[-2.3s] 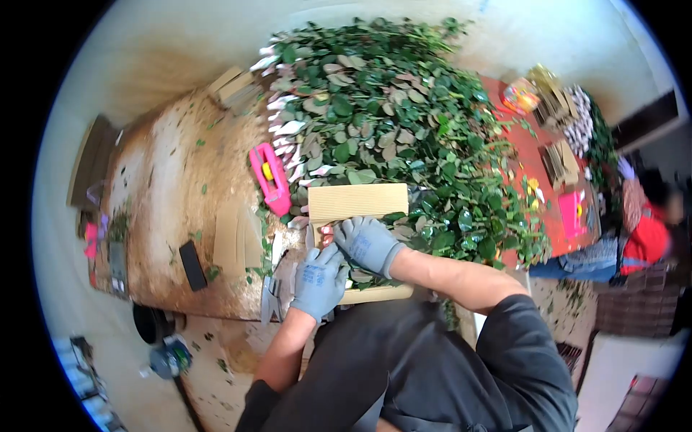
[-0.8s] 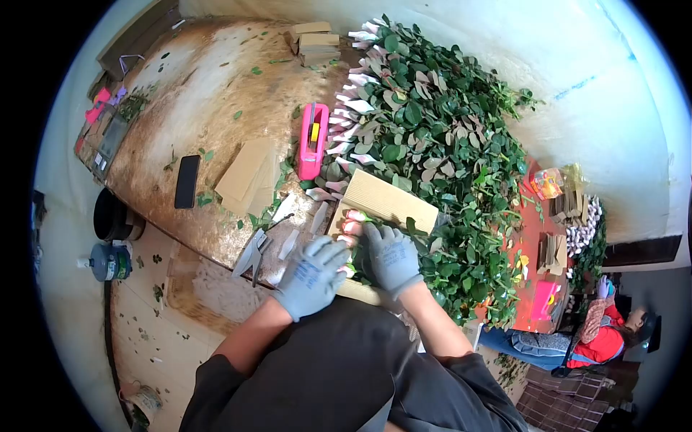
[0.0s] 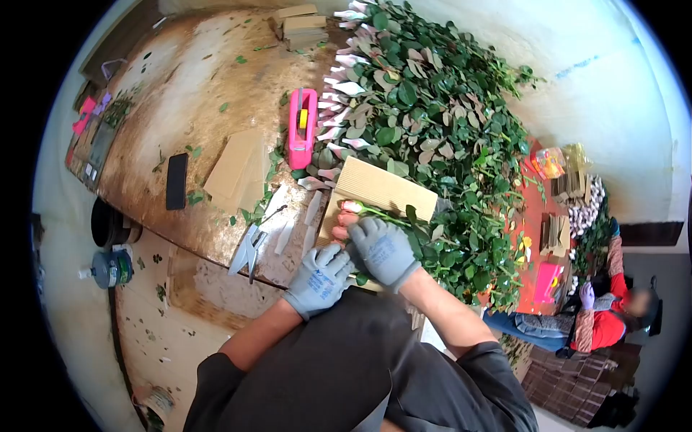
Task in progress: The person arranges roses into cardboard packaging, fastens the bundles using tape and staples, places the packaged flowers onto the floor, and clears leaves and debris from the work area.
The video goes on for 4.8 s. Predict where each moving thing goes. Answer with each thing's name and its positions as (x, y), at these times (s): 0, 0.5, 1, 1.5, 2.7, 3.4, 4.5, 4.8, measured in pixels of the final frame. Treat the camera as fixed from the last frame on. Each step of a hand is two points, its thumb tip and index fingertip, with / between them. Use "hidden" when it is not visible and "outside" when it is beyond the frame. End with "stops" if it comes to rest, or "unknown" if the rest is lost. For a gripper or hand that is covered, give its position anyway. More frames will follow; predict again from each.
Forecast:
bunch of roses in corrugated cardboard wrap: (376, 227) (381, 231) (374, 238) (370, 247) (368, 250) (375, 249) (384, 234) (379, 228)
small cardboard divider sheet: (231, 165) (231, 165) (231, 165) (231, 165) (238, 159) (360, 240) (363, 233) (372, 215)
left hand: (350, 283)/(351, 263) (350, 282)/(350, 262) (298, 280)/(296, 254) (309, 298)/(299, 265) (241, 180)/(217, 153) (338, 270)/(339, 225) (344, 247)/(363, 224) (338, 230)/(354, 210)
right hand: (357, 240)/(358, 231) (358, 240)/(355, 227) (365, 270)/(364, 247) (401, 310)/(402, 305) (354, 320)/(351, 300) (370, 235)/(373, 228) (374, 282)/(380, 275) (376, 236)/(379, 235)

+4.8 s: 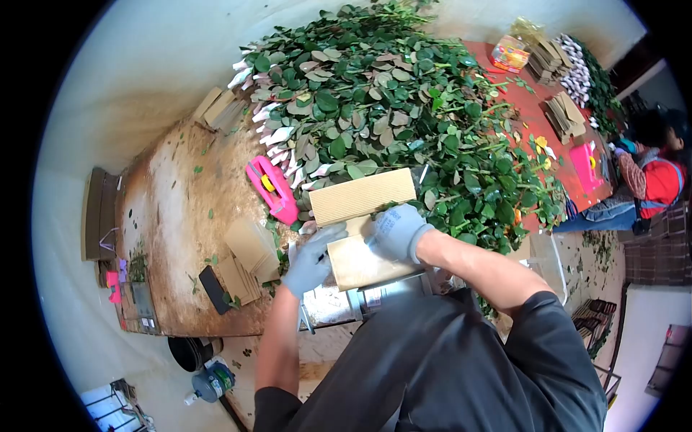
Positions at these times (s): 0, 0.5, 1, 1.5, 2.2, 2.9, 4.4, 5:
small cardboard divider sheet: (358, 227) (344, 217) hidden hidden hidden hidden hidden hidden
grey plier stapler: (306, 316) (306, 316) (306, 316) (301, 313) (295, 308) (326, 243) (314, 281) (328, 268)
left hand: (339, 257)/(341, 233) (364, 291)/(371, 270) (368, 294)/(371, 272) (304, 272)/(293, 260) (329, 282)/(320, 273) (326, 243)/(326, 244) (321, 295)/(310, 280) (330, 278)/(321, 268)
right hand: (374, 241)/(380, 237) (343, 195)/(339, 176) (372, 262)/(365, 256) (376, 263)/(358, 247) (374, 262)/(361, 246) (378, 261)/(361, 247) (377, 264)/(361, 251) (378, 267)/(358, 252)

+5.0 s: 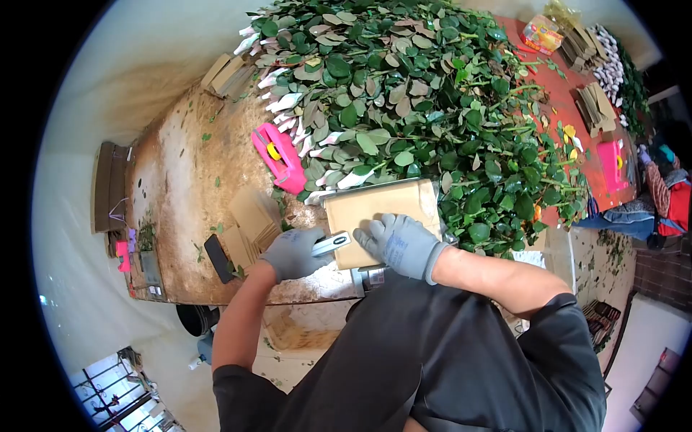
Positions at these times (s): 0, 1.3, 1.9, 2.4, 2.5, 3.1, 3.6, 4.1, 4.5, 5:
bunch of roses in corrugated cardboard wrap: (384, 222) (354, 227) (352, 228) (365, 224) (369, 224) (383, 220) (378, 216) (384, 220) (382, 220) (380, 226)
grey plier stapler: (331, 244) (325, 199) (336, 275) (332, 262) (331, 259) (325, 238) (407, 222) (451, 223) (438, 226) (405, 234)
left hand: (330, 257)/(322, 245) (310, 198)/(312, 195) (315, 270)/(313, 263) (322, 271)/(320, 264) (325, 271)/(322, 267) (347, 268)/(345, 245) (399, 279)/(391, 232) (389, 268)/(397, 232) (387, 266)/(396, 233) (400, 282)/(385, 234)
right hand: (382, 249)/(362, 231) (389, 238)/(349, 224) (379, 238)/(352, 226) (387, 243)/(356, 227) (377, 245)/(360, 233) (377, 260)/(375, 230) (429, 259)/(417, 226) (482, 248)/(473, 234) (461, 251)/(467, 238) (420, 273)/(425, 235)

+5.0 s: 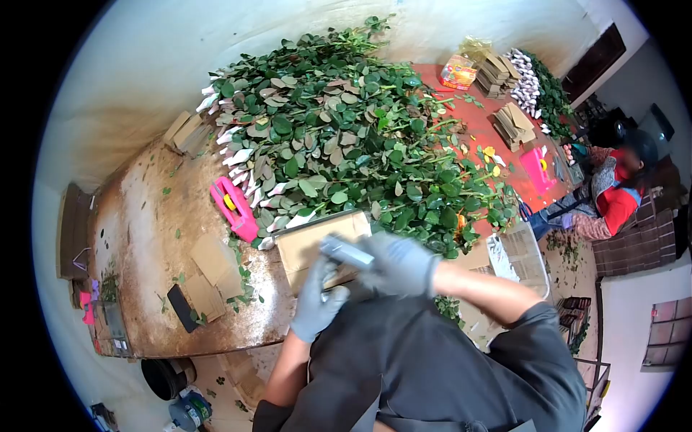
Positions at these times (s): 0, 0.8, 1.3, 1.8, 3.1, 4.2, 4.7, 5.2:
grey plier stapler: (346, 253) (264, 304) (257, 310) (260, 314) stops
left hand: (347, 289)/(329, 253) (268, 303)/(268, 297) (260, 307)/(259, 302) (256, 309)/(248, 304) (217, 332)/(204, 335) (214, 330)/(203, 333) (219, 331)/(205, 334) (212, 276)/(205, 268)
right hand: (361, 277)/(361, 246) (367, 217)/(381, 207) (384, 223)/(388, 217) (379, 252)/(369, 233) (233, 210)/(245, 208) (279, 219)/(291, 231) (356, 258)/(355, 253) (234, 210)/(242, 208)

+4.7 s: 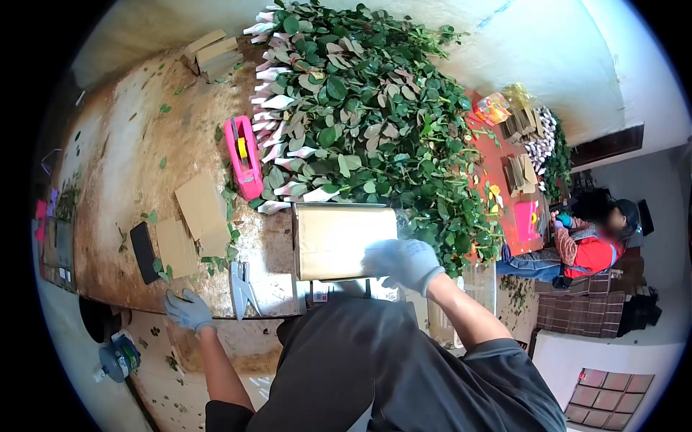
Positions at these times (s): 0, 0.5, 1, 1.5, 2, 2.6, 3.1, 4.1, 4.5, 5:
bunch of roses in corrugated cardboard wrap: (347, 243) (347, 243) (347, 243) (347, 243) (347, 243) (362, 242) (358, 241) (350, 241) (374, 247) (505, 313)
strip of clear tape: hidden hidden (262, 233) (283, 232) (408, 226) (400, 275) hidden hidden hidden hidden
left hand: (181, 290)/(165, 290) (210, 233)/(203, 220) (247, 174)/(247, 189) (275, 183)/(266, 189) (389, 201)/(375, 195) (369, 287)/(391, 239) unknown
right hand: (378, 257)/(375, 250) (251, 159)/(259, 160) (274, 269)/(275, 274) (313, 258)/(310, 271) (451, 240)/(438, 259) (408, 288)/(397, 293) (381, 281)/(373, 278) (393, 267)/(387, 258) (424, 247)/(418, 247) (536, 316)/(536, 299)

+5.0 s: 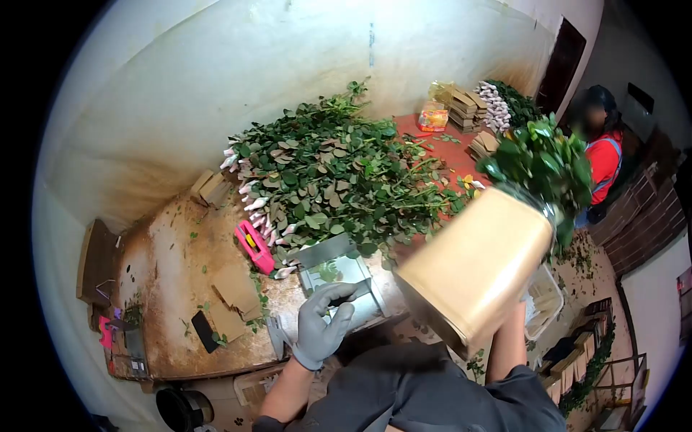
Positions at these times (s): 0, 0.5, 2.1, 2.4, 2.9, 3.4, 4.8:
bunch of roses in corrugated cardboard wrap: (481, 265) (491, 317) (474, 384) outside outside outside hidden
left hand: (349, 307)/(350, 290) (368, 239)/(364, 216) (479, 320)/(473, 309) (492, 425)/(494, 414) outside outside (362, 377)/(355, 371)
right hand: (523, 250)/(513, 236) (531, 320)/(524, 307) (496, 427)/(495, 423) outside outside outside (442, 371)/(441, 372)

